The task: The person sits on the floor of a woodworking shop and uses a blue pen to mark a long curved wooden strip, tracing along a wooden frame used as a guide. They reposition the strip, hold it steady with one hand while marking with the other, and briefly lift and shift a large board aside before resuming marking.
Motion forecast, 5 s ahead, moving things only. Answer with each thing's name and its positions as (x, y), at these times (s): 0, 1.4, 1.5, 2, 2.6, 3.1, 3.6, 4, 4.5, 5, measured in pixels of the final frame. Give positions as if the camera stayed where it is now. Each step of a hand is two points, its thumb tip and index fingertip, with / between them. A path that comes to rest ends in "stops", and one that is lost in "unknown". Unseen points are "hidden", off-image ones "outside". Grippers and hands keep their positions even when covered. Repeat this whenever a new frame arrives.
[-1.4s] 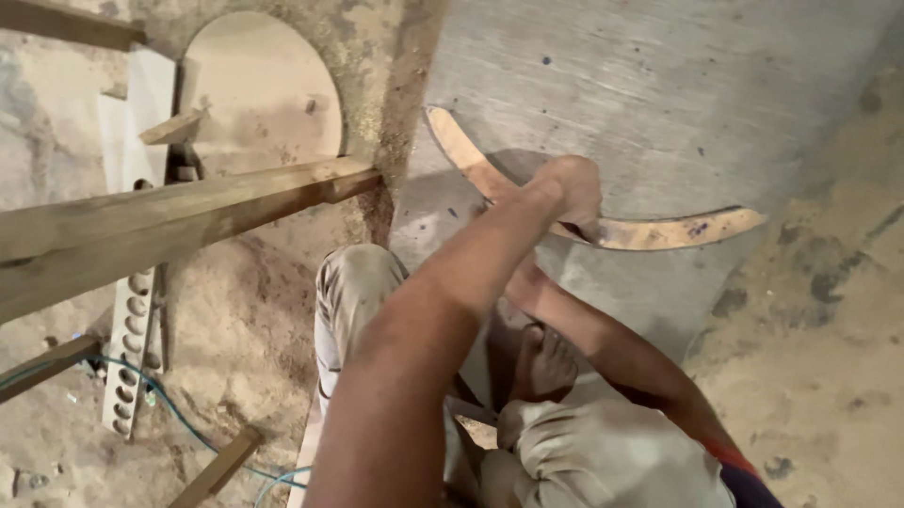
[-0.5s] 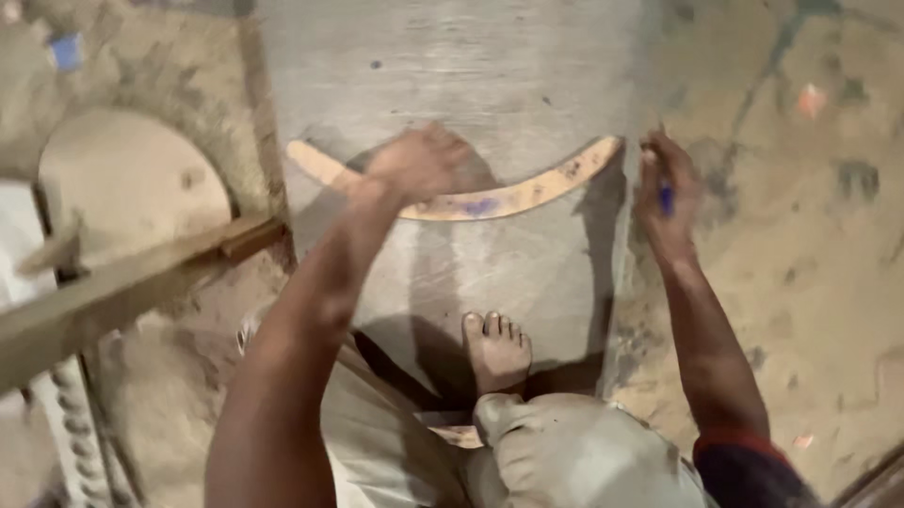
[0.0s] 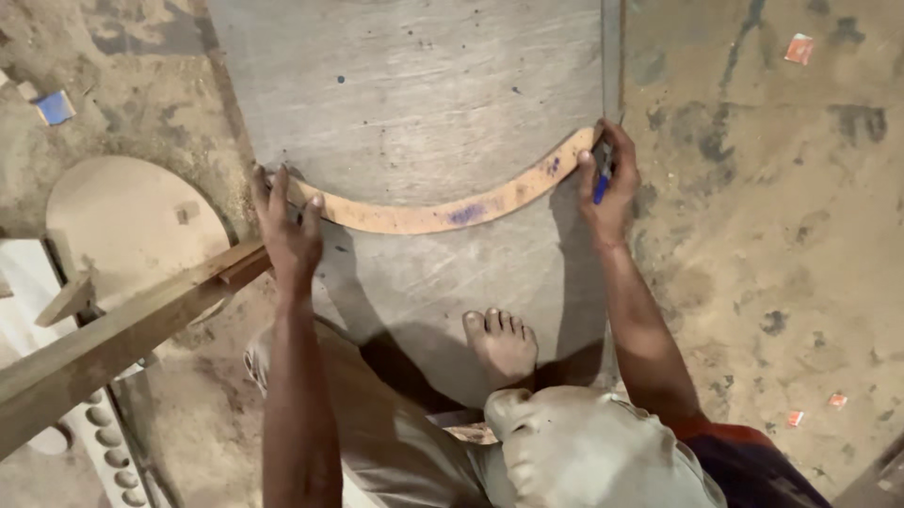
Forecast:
curved wooden template strip: (441, 217) (459, 237) (459, 238) (455, 239) (453, 240) (453, 239) (457, 239) (463, 238) stops
blue pen: (605, 172) (608, 198) (607, 196) (608, 200) (608, 201) (607, 202) (605, 198) (604, 197) (585, 216) (288, 164)
left hand: (316, 203)/(287, 172) (328, 222)/(266, 201) (328, 221)/(265, 200) (327, 226)/(268, 201) (327, 223)/(269, 201) (326, 222)/(269, 201) (331, 225)/(310, 221) (465, 262)/(439, 232) (477, 273)/(463, 232) (461, 267)/(451, 228)
right hand: (586, 153)/(607, 125) (583, 178)/(603, 152) (582, 178)/(603, 153) (585, 180)/(606, 154) (583, 180)/(608, 153) (581, 178)/(608, 150) (569, 179)/(606, 149) (571, 181)/(603, 151) (551, 187)/(570, 158) (270, 183)/(270, 179)

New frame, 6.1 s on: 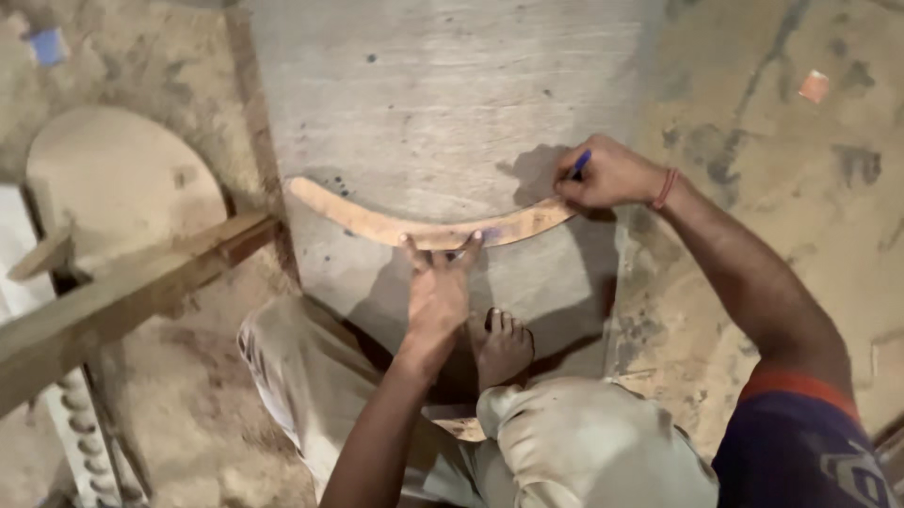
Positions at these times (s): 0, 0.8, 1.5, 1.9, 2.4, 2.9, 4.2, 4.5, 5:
curved wooden template strip: (452, 237) (458, 235) (476, 231) (481, 228) (469, 235) (460, 236) (467, 239) (471, 262) (472, 270)
blue pen: (576, 169) (685, 155) (430, 207) (286, 237) (433, 301) (644, 233) (625, 215) (622, 238) (626, 245)
left hand: (456, 286)/(474, 232) (453, 275)/(477, 233) (469, 230)/(475, 225) (491, 233)/(463, 214) (467, 238)/(462, 229) (439, 219)/(481, 231) (322, 204)/(284, 173) (326, 233)/(286, 211) (329, 242)/(288, 222)
right hand: (561, 188)/(560, 191) (648, 173)/(643, 168) (390, 286)/(372, 262) (280, 216)/(272, 199) (436, 292)/(424, 275) (607, 218)/(606, 211) (605, 192)/(631, 169) (602, 210)/(626, 187) (607, 218)/(627, 199)

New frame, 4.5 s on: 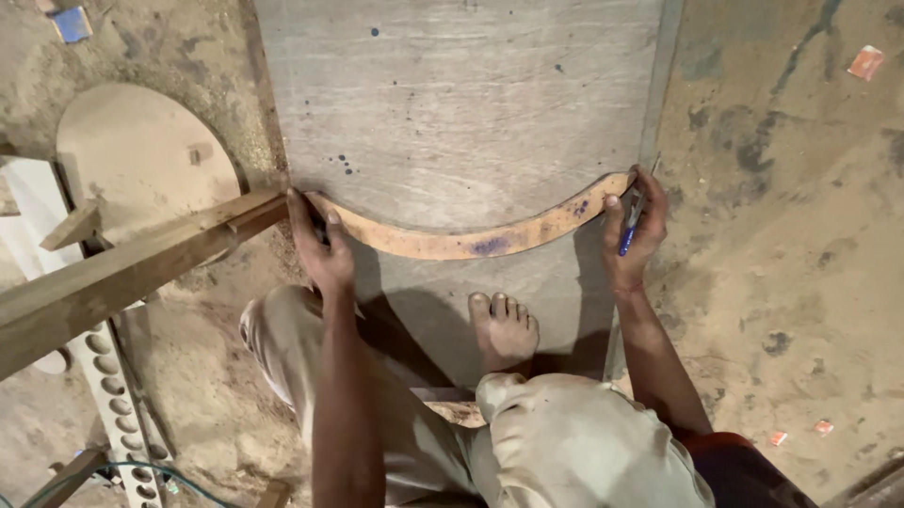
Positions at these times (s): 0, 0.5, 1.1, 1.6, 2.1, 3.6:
right hand: (612, 195)/(640, 170) (617, 204)/(640, 183) (617, 203)/(637, 182) (617, 203)/(639, 185) (617, 206)/(639, 187) (591, 207)/(634, 181)

